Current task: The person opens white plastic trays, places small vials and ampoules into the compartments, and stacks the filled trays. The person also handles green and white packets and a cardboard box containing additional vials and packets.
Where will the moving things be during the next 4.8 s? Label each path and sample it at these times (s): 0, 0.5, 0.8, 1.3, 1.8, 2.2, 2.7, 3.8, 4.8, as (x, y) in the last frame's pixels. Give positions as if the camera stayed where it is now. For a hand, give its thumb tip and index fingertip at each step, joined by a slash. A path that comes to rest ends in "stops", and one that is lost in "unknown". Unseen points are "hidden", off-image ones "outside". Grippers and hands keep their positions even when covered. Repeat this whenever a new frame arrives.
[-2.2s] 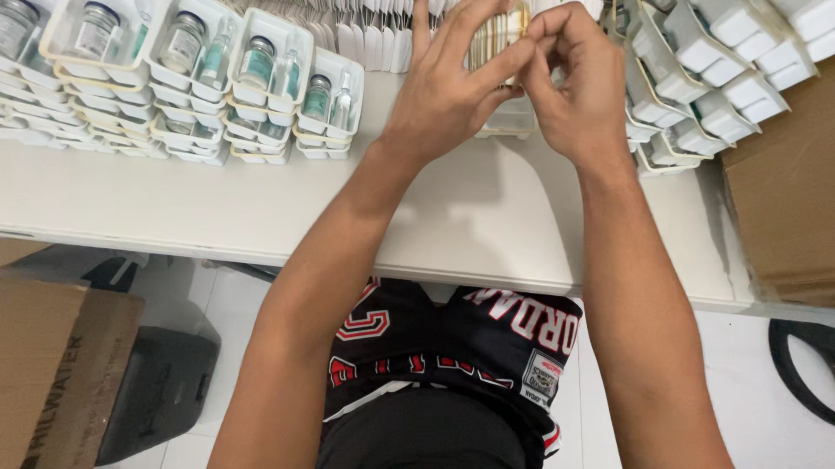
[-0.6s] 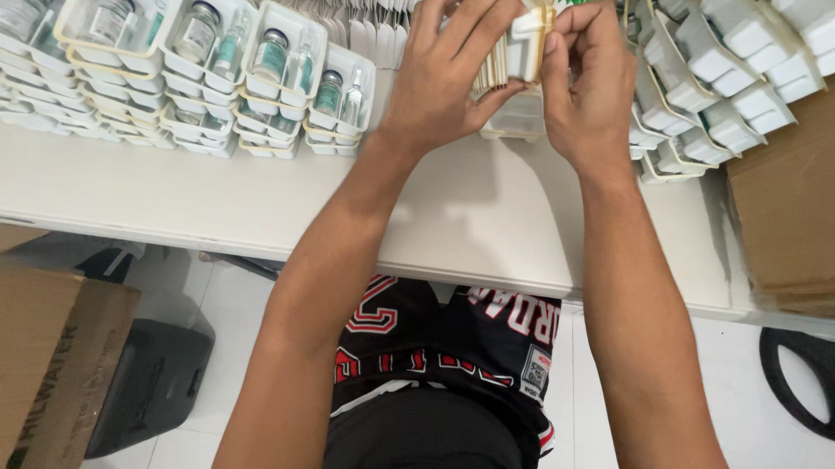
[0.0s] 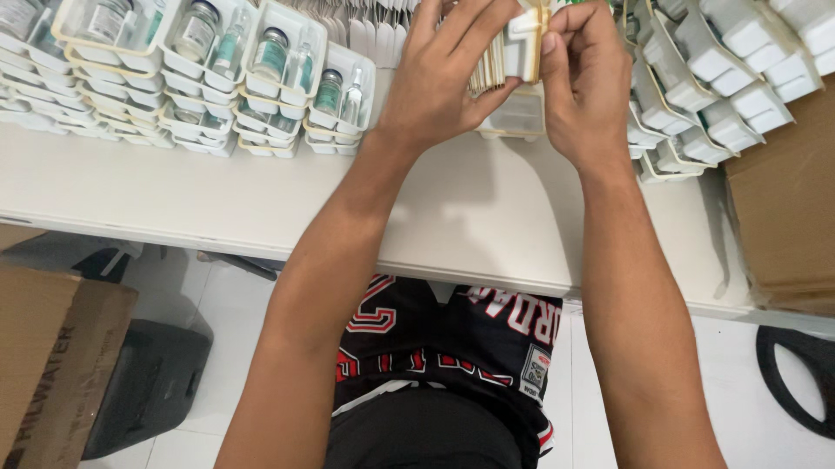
stack of nested white plastic trays: (506, 50) (508, 47) (482, 29) (465, 0) outside outside outside hidden hidden
white plastic compartment tray: hidden (548, 29) (585, 21) (633, 5) outside outside outside (522, 42) (464, 33)
left hand: (511, 81)/(514, 6) (505, 79)/(510, 3) (495, 50)/outside (496, 1)/outside unknown
right hand: (551, 31)/(552, 43) (563, 28)/(565, 37) outside/(631, 10) (659, 1)/(657, 9) outside/(667, 1) outside (527, 57)/(538, 31) (572, 15)/(578, 5) (514, 96)/(513, 66)

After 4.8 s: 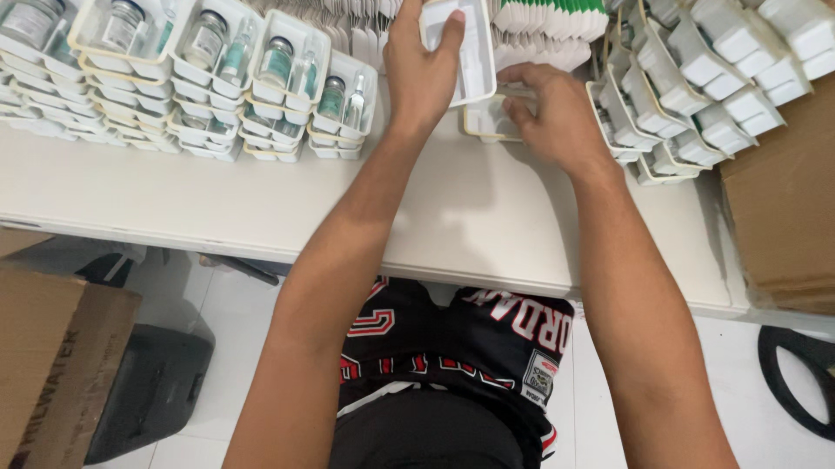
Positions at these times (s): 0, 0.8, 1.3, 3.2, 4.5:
stack of nested white plastic trays: hidden hidden hidden outside (457, 8)
white plastic tray with yellowed rim: (498, 116) (523, 87) (529, 58) (511, 113) (499, 120)
white plastic compartment tray: (461, 50) (463, 65) (469, 83) (451, 132) (451, 132)
left hand: (454, 20)/outside (447, 26)/(458, 7) (459, 39)/(469, 20) outside (486, 49)/outside
right hand: (508, 108)/(507, 80) (541, 87)/(558, 70) (550, 65)/(563, 43) (509, 84)/(507, 60) (592, 19)/(593, 23)

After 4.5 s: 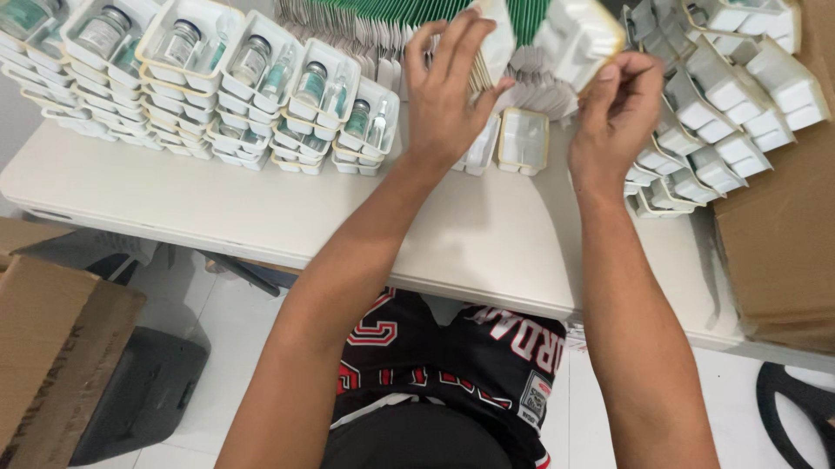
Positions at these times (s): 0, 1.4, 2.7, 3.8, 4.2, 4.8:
white plastic tray with yellowed rim: (574, 43) (522, 88) (516, 85) (515, 72) (521, 83) (519, 76)
white plastic compartment tray: (583, 39) (533, 85) (528, 85) (529, 71) (535, 83) (532, 75)
left hand: (511, 82)/(489, 26) (536, 127)/(538, 55) (523, 95)/(529, 66) (519, 92)/(530, 65) (522, 94)/(532, 65) (540, 101)/(525, 67)
right hand: (610, 62)/(610, 66) (557, 83)/(552, 90) (549, 85)/(549, 94) (555, 79)/(553, 88) (556, 80)/(550, 91) (542, 92)/(537, 91)

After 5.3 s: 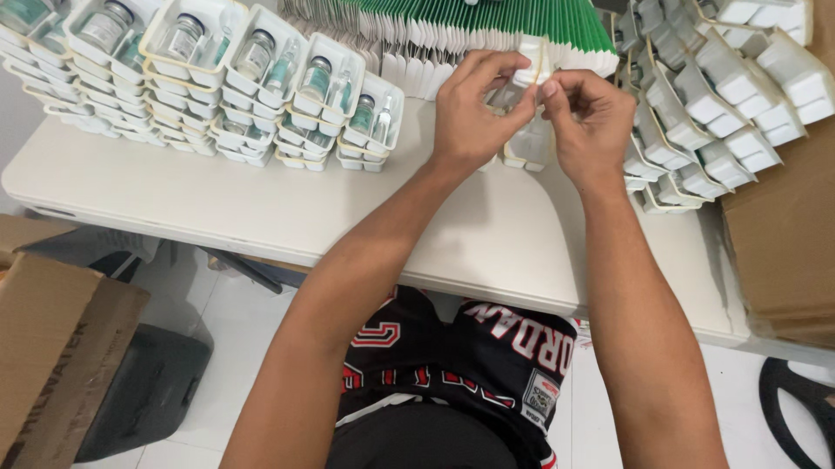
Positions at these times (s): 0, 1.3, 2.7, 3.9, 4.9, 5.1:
white plastic tray with yellowed rim: (522, 73) (527, 105) (530, 91) (501, 95) (466, 95) (470, 106)
white plastic compartment tray: (536, 70) (536, 101) (563, 89) (556, 98) (539, 114) (538, 118)
left hand: (533, 90)/(523, 59) (518, 77)/(527, 60) (537, 99)/(535, 40) (512, 62)/(521, 39) (466, 89)/(442, 51) (467, 102)/(451, 64)
right hand: (545, 83)/(543, 87) (551, 85)/(567, 82) (578, 71)/(596, 66) (571, 72)/(572, 70) (555, 114)/(568, 89) (550, 117)/(562, 91)

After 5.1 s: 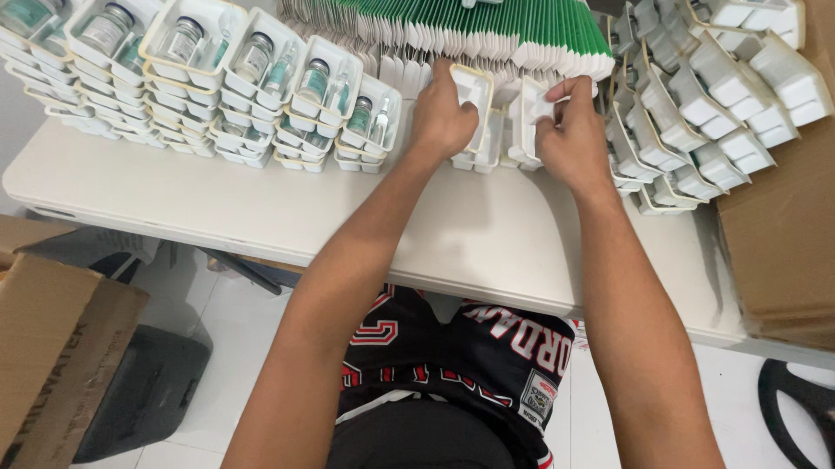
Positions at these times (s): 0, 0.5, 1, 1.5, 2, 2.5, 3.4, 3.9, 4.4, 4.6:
white plastic tray with yellowed rim: (468, 109) (469, 101) (484, 135) (469, 204) (465, 191) (459, 191) (467, 189) stops
white plastic compartment tray: (535, 121) (539, 117) (536, 131) (539, 178) (535, 189) (540, 200) (529, 194) (532, 195) (529, 208) (529, 205)
left hand: (465, 105)/(449, 69) (460, 97)/(445, 47) (498, 113)/(493, 99) (477, 185)/(481, 167) (471, 164)/(471, 148) (470, 164)/(473, 144) (477, 162)/(474, 150) stops
right hand: (547, 120)/(558, 94) (556, 114)/(554, 95) (539, 99)/(556, 123) (518, 147)/(524, 139) (529, 155)/(528, 148) (537, 167)/(531, 151) (526, 166)/(523, 156) (516, 180)/(503, 168) (512, 193)/(500, 178) (514, 190)/(502, 176)

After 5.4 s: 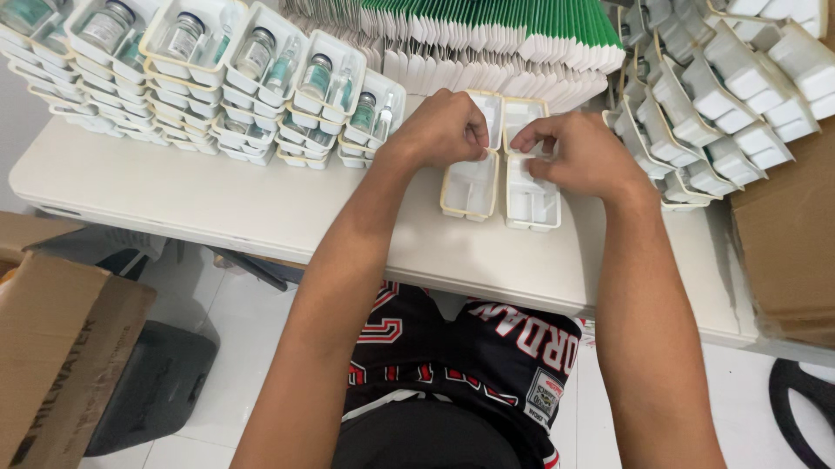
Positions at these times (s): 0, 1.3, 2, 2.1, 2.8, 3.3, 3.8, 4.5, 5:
white plastic compartment tray: (532, 193) (519, 191) stops
left hand: (479, 158)/(476, 147) (478, 155)/(479, 147) (482, 158)/(480, 144) (487, 148)/(483, 131) (471, 157)/(475, 139) (470, 152)/(473, 145) (472, 147)/(476, 141) (471, 153)/(477, 146) (469, 151)/(472, 147)

